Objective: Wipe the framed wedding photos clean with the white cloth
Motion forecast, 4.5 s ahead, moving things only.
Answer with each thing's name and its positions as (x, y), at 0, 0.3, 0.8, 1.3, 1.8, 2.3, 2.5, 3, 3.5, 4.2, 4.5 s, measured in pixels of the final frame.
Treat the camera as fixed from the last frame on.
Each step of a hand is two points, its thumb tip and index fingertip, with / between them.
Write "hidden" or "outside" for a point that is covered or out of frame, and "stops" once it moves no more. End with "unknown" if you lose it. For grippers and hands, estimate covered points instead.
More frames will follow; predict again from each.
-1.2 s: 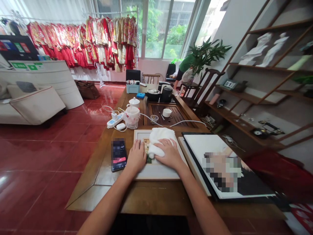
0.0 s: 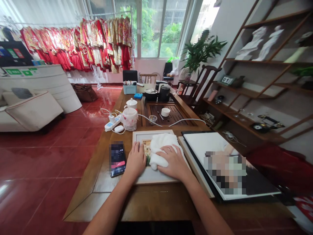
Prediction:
white cloth: (163, 149) (162, 142) (165, 143) (167, 152) (167, 151) (164, 141) (167, 151) (165, 141) (165, 147) (163, 147) (161, 143)
right hand: (158, 165)/(156, 155) (155, 158)/(155, 150) (158, 158)/(157, 148) (161, 170)/(158, 159) (160, 169)/(157, 158) (157, 157)/(155, 146) (160, 169)/(157, 158) (157, 156)/(156, 146) (158, 164)/(157, 155) (155, 166)/(153, 154) (153, 161)/(152, 150)

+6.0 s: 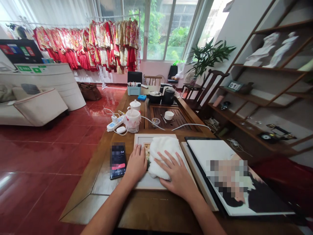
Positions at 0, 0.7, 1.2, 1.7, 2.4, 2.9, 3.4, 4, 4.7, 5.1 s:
white cloth: (165, 155) (165, 156) (161, 152) (162, 153) (163, 157) (160, 151) (163, 157) (162, 158) (161, 158) (160, 150)
right hand: (163, 177)/(154, 161) (162, 179)/(155, 163) (158, 172)/(152, 158) (161, 161)/(156, 150) (165, 139)/(163, 140) (154, 161)/(154, 145) (160, 178)/(154, 159) (163, 179)/(153, 161) (161, 179)/(152, 161) (157, 168)/(151, 152)

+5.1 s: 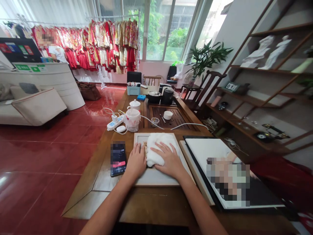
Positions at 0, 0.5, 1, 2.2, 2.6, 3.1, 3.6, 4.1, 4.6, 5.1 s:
white cloth: (160, 148) (161, 149) (161, 154) (165, 155) (198, 157) (246, 163) (241, 164) (239, 163) (242, 163) (250, 161)
couple portrait with white background: (229, 170) (229, 170) (229, 170) (229, 170) (229, 170) (226, 171) (223, 172) (221, 172) (222, 172) (226, 168)
left hand: (144, 156)/(145, 146) (144, 156)/(145, 146) (144, 156)/(145, 146) (144, 157)/(146, 148) (160, 157)/(162, 151) (201, 167)/(200, 159) (212, 172)/(210, 162) (212, 172)/(207, 162) (212, 171)/(205, 159) (211, 162)/(207, 151)
right hand: (156, 165)/(151, 150) (157, 165)/(152, 152) (159, 173)/(152, 158) (160, 175)/(155, 160) (203, 166)/(205, 152) (275, 163)/(264, 160) (265, 163)/(251, 161) (261, 160)/(251, 160) (264, 161)/(253, 160) (279, 161)/(266, 158)

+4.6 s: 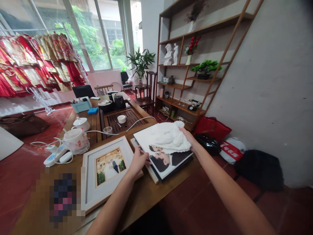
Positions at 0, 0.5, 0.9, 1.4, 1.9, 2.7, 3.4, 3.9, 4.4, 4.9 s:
white cloth: (169, 136) (168, 134) (137, 145) (112, 170) (117, 184) (104, 190) (106, 191) (105, 191) (106, 192) (110, 190)
couple portrait with white background: (163, 149) (160, 145) (127, 154) (105, 168) (106, 168) (109, 167) (110, 166) (110, 166) (110, 166) (114, 163)
left hand: (149, 154)/(144, 147) (141, 149)/(139, 140) (102, 154)/(108, 143) (85, 153)/(95, 149) (89, 148)/(98, 145) (106, 147)/(106, 149) (107, 151)/(106, 152) (108, 146)/(111, 145) stops
right hand: (177, 128)/(174, 131) (177, 126)/(174, 127) (151, 139)/(148, 136) (122, 168)/(129, 157) (127, 190)/(135, 174) (114, 189)/(122, 179) (117, 188)/(124, 178) (118, 187)/(123, 179) (118, 186)/(122, 178) (122, 184)/(126, 176)

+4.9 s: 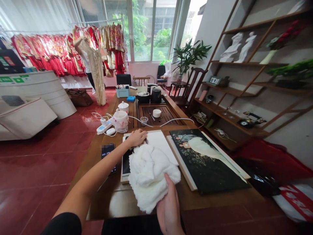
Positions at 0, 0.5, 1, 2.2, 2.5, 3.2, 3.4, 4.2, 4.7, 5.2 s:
white cloth: (152, 175) (176, 172) (149, 146) (151, 146) (150, 141) (154, 141) (155, 143) (160, 143) (159, 150) (152, 144)
left hand: (147, 136)/(148, 134) (138, 140)/(137, 133) (140, 151)/(138, 140) stops
right hand: (168, 176)/(165, 169) (190, 174)/(185, 165) (155, 163)/(150, 152) (149, 165)/(143, 145) (145, 155)/(142, 139) (147, 156)/(145, 140) (148, 158)/(146, 142) (150, 153)/(150, 139) (150, 166)/(148, 148) (146, 162)/(144, 145)

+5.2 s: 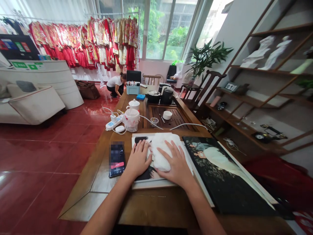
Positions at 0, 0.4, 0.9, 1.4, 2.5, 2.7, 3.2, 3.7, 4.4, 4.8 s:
white cloth: (167, 150) (170, 163) (165, 147) (170, 159) (165, 147) (167, 153) (170, 148) (174, 159) (170, 143) (177, 162)
right hand: (158, 168)/(157, 149) (165, 185)/(161, 161) (162, 161)/(159, 147) (169, 179)/(164, 163) (161, 161)/(159, 150) (165, 171)/(161, 157) (166, 163)/(163, 150) (170, 174)/(166, 158) (164, 156)/(164, 145) (172, 181)/(167, 164)

